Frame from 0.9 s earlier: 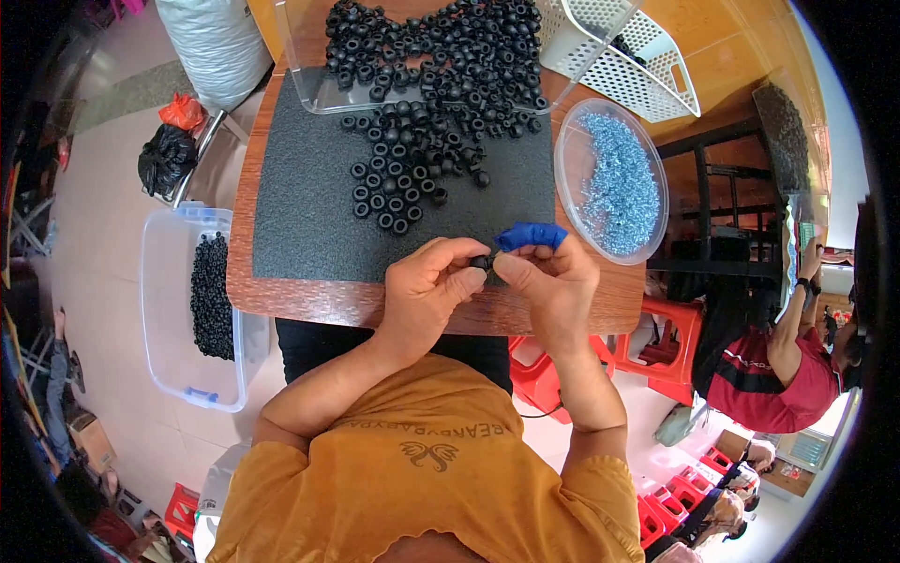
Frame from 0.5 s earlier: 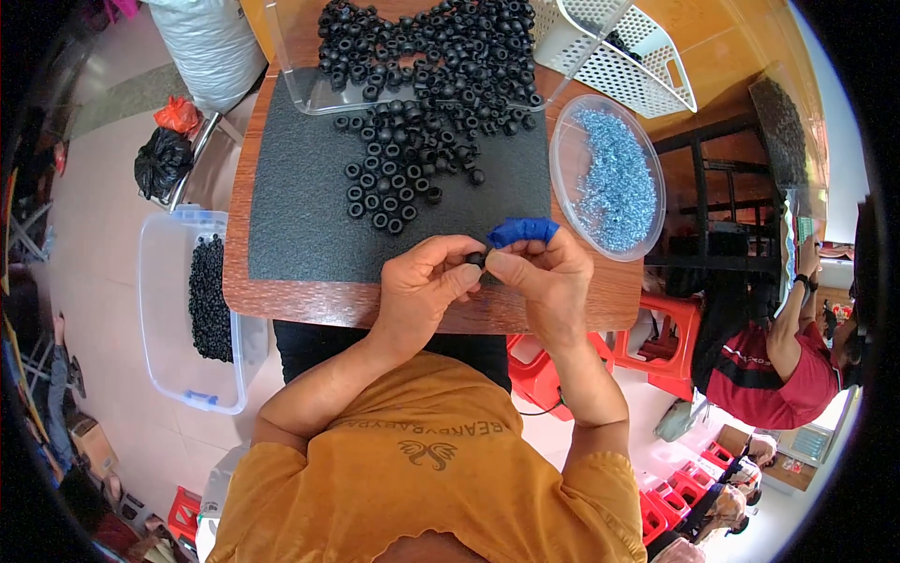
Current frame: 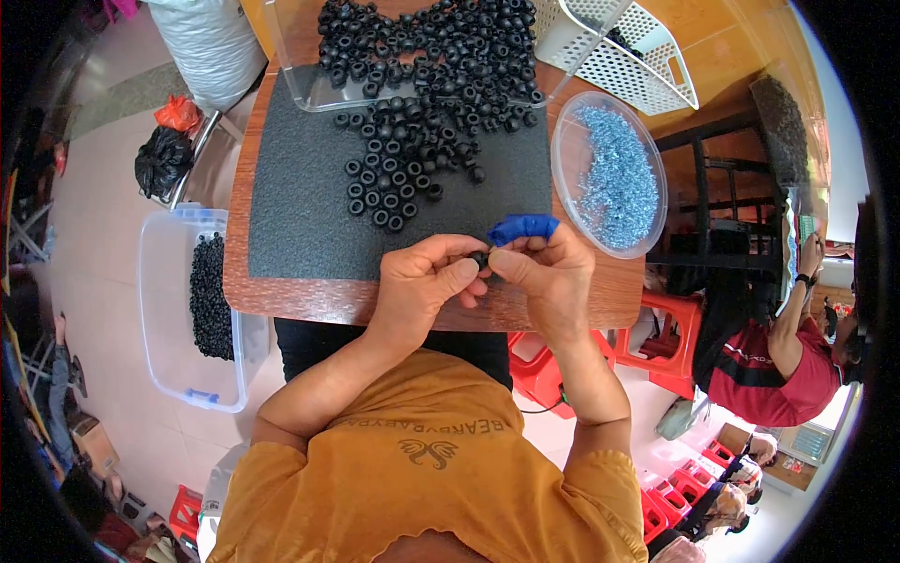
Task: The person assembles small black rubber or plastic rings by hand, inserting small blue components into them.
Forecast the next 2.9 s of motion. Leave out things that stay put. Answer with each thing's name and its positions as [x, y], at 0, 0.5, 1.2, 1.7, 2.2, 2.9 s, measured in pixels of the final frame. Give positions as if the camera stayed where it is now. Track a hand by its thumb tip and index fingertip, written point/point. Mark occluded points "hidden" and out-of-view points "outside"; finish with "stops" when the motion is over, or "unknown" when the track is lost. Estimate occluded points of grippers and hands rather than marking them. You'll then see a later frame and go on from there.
left hand: [474, 262]/[485, 247] [475, 267]/[485, 251] [481, 266]/[488, 255] [472, 258]/[476, 260] [469, 243]/[474, 245] [467, 244]/[484, 269]
right hand: [496, 256]/[505, 234] [495, 254]/[500, 237] [495, 258]/[503, 241] [492, 267]/[501, 254] [471, 274]/[496, 257] [475, 270]/[498, 272]

